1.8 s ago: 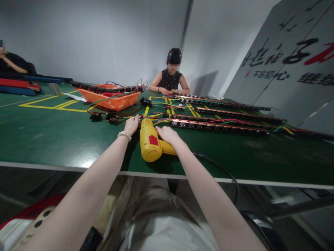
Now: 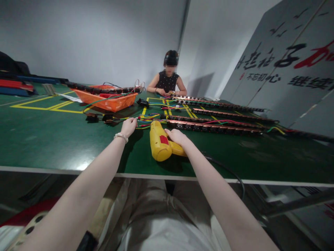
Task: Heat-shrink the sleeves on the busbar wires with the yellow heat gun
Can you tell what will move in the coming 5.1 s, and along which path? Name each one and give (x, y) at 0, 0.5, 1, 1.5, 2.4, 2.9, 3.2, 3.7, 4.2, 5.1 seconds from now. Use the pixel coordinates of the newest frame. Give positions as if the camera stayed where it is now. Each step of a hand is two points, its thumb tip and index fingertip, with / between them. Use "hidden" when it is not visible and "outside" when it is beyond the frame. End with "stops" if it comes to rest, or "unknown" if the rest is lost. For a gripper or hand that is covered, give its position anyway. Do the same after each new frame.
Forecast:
yellow heat gun: (162, 142) (144, 145) (147, 145) (166, 140) (149, 144) (145, 146) (150, 144) (165, 140) (175, 156) (177, 158)
black connector block with lead wire: (108, 118) (108, 118) (108, 118) (108, 118) (108, 118) (108, 118) (108, 118) (108, 118) (112, 115) (144, 118)
left hand: (136, 119)/(137, 126) (136, 119)/(136, 125) (136, 120)/(136, 125) (136, 119)/(136, 126) (135, 112)/(137, 125) (136, 116)/(137, 124) (137, 118)/(137, 125) (137, 118)/(137, 126) (122, 117)/(122, 115) (142, 115)/(142, 115)
right hand: (164, 128)/(168, 137) (148, 129)/(152, 136) (150, 129)/(154, 136) (168, 126)/(172, 135) (153, 128)/(157, 135) (149, 129)/(153, 138) (153, 129)/(157, 137) (167, 127)/(170, 136) (174, 138)/(177, 150) (174, 139)/(177, 150)

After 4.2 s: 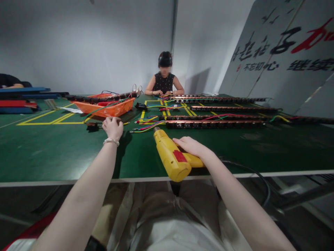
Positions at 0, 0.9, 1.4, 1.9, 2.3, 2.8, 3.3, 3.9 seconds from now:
yellow heat gun: (174, 156) (176, 158) (174, 146) (174, 146) (174, 146) (171, 142) (169, 144) (165, 144)
copper busbar with colored wires: (207, 124) (207, 124) (207, 124) (207, 123) (203, 119) stops
black connector block with lead wire: (111, 122) (141, 122) (146, 129) (144, 127) (145, 128) (144, 127) (140, 125) (140, 127)
left hand: (121, 123)/(120, 121) (139, 119)/(140, 119) (146, 125)/(147, 126) (144, 124)/(143, 125) (144, 123)/(145, 126) (144, 125)/(144, 126) (140, 125)/(140, 124) (143, 125)/(144, 124)
right hand: (172, 138)/(178, 150) (173, 139)/(177, 150) (181, 130)/(189, 129) (175, 131)/(188, 123) (176, 127)/(183, 120) (171, 131)/(171, 137) (169, 154)/(174, 133) (163, 161)/(169, 132)

